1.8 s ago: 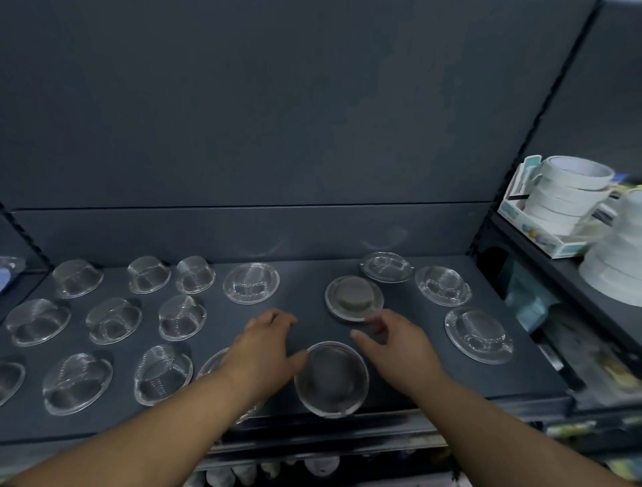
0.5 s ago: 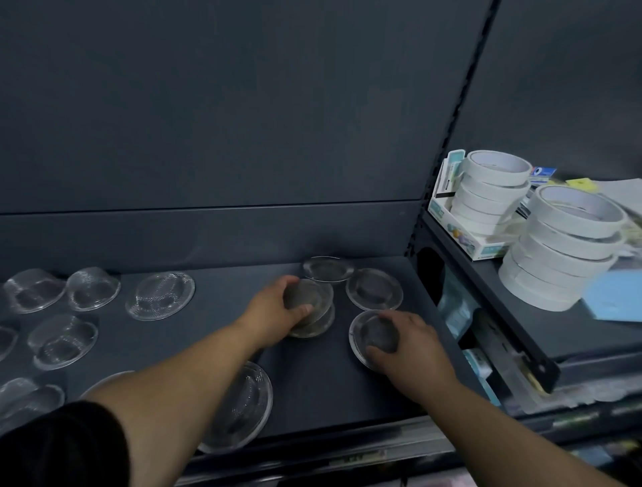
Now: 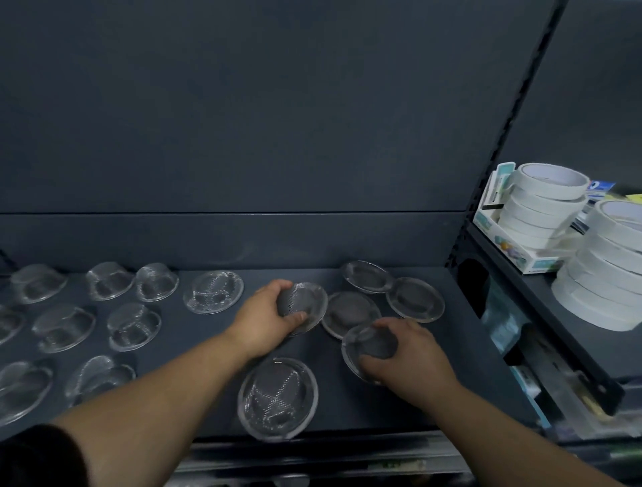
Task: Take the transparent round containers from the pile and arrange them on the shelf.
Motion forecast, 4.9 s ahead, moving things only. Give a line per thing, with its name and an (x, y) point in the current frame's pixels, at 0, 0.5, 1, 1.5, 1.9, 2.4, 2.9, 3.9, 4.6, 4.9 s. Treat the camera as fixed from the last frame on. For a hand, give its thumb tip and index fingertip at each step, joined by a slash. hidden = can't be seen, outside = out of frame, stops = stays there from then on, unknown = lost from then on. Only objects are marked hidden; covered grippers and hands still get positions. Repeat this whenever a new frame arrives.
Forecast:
transparent round container: (302, 306) (282, 326) (286, 325) (285, 326) (277, 325) (277, 325) (277, 325) (277, 325) (284, 328) (288, 329)
transparent round container: (351, 314) (351, 314) (351, 314) (351, 314) (354, 315) (356, 307) (301, 270) (302, 281) stops
transparent round container: (367, 276) (367, 276) (367, 276) (367, 276) (367, 276) (357, 274) (357, 255) (366, 279) (363, 288) (366, 285)
large transparent round container: (370, 350) (355, 377) (364, 390) stops
left hand: (306, 313)/(290, 281) (286, 336)/(278, 299) (296, 340)/(284, 299) (296, 339)/(283, 296) (352, 326)/(338, 290) (362, 317)/(342, 282) (310, 282)/(282, 253) (305, 290)/(295, 255) (307, 316)/(289, 290) (309, 317)/(291, 286)
right hand: (361, 358)/(369, 318) (345, 381)/(350, 340) (343, 397)/(358, 353) (343, 340)/(360, 325) (386, 302)/(377, 276) (378, 284)/(370, 277) (388, 256)/(380, 255) (385, 278)/(376, 283) (383, 288)/(374, 293) (385, 287)/(378, 290)

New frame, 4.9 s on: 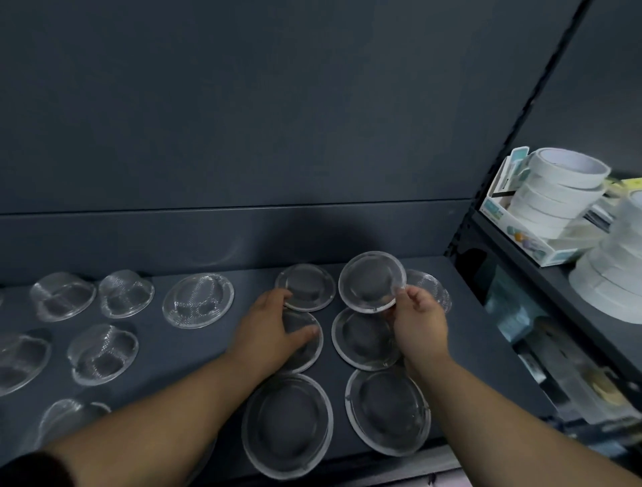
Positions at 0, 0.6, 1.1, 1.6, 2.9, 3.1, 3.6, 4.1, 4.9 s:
large transparent round container: (164, 436) (164, 436) (164, 436) (164, 436) (180, 441) (182, 440) (164, 432) stops
transparent round container: (305, 287) (305, 287) (305, 287) (305, 287) (305, 287) (305, 287) (305, 287) (312, 287) (286, 286)
transparent round container: (371, 282) (367, 298) (320, 323) (196, 346) (191, 352) stops
left hand: (317, 325)/(292, 289) (324, 384)/(282, 336) (313, 391)/(264, 333) (208, 364)/(174, 301) (205, 404)/(167, 349) (211, 405)/(169, 354) (295, 340)/(289, 297) (322, 295)/(313, 263) (332, 295)/(319, 273)
right hand: (397, 286)/(390, 289) (400, 302)/(392, 301) (356, 321)/(345, 322) (227, 345)/(215, 342) (247, 440)/(260, 378) (238, 440)/(257, 374) (355, 351)/(363, 310) (357, 340)/(361, 299) (383, 304)/(395, 280)

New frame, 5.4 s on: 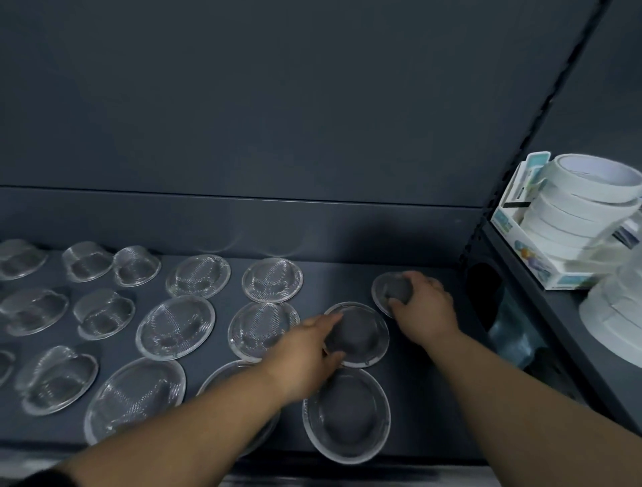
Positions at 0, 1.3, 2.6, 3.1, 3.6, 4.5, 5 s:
transparent round container: (355, 334) (349, 336) (341, 338) (345, 344) (338, 341) (325, 344) (326, 346)
transparent round container: (396, 294) (339, 283) (339, 286) (339, 286) (339, 286) (339, 286) (334, 287)
left hand: (344, 350)/(342, 303) (295, 320)/(295, 293) (301, 349)/(302, 312) (347, 433)/(340, 363) (282, 370)/(253, 320) (278, 370)/(257, 315) (290, 358)/(266, 309)
right hand: (393, 299)/(403, 274) (335, 289)/(344, 265) (363, 343)/(376, 325) (361, 394)/(365, 379) (325, 342)/(345, 298) (303, 340)/(328, 300) (321, 305)/(339, 283)

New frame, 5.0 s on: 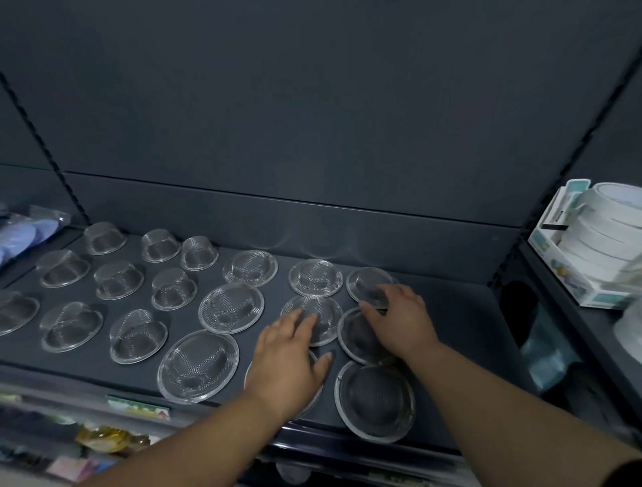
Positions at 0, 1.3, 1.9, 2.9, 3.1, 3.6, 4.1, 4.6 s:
large transparent round container: (285, 383) (285, 383) (285, 383) (285, 383) (285, 383) (277, 377) (289, 377) (307, 380)
large transparent round container: (198, 365) (198, 365) (198, 365) (198, 365) (198, 365) (218, 366) (222, 367) (214, 367)
transparent round container: (366, 336) (369, 333) (378, 336) stops
left hand: (333, 343)/(314, 299) (395, 420)/(388, 352) (385, 410)/(378, 349) (355, 370)/(345, 327) (264, 339)/(255, 303) (221, 372)/(217, 323) (230, 372)/(218, 323) (155, 333)/(154, 293)
right hand: (361, 302)/(377, 285) (373, 348)/(373, 308) (384, 348)/(382, 310) (360, 326)/(374, 290) (301, 340)/(313, 310) (249, 385)/(268, 333) (258, 390)/(272, 341) (183, 373)/(209, 326)

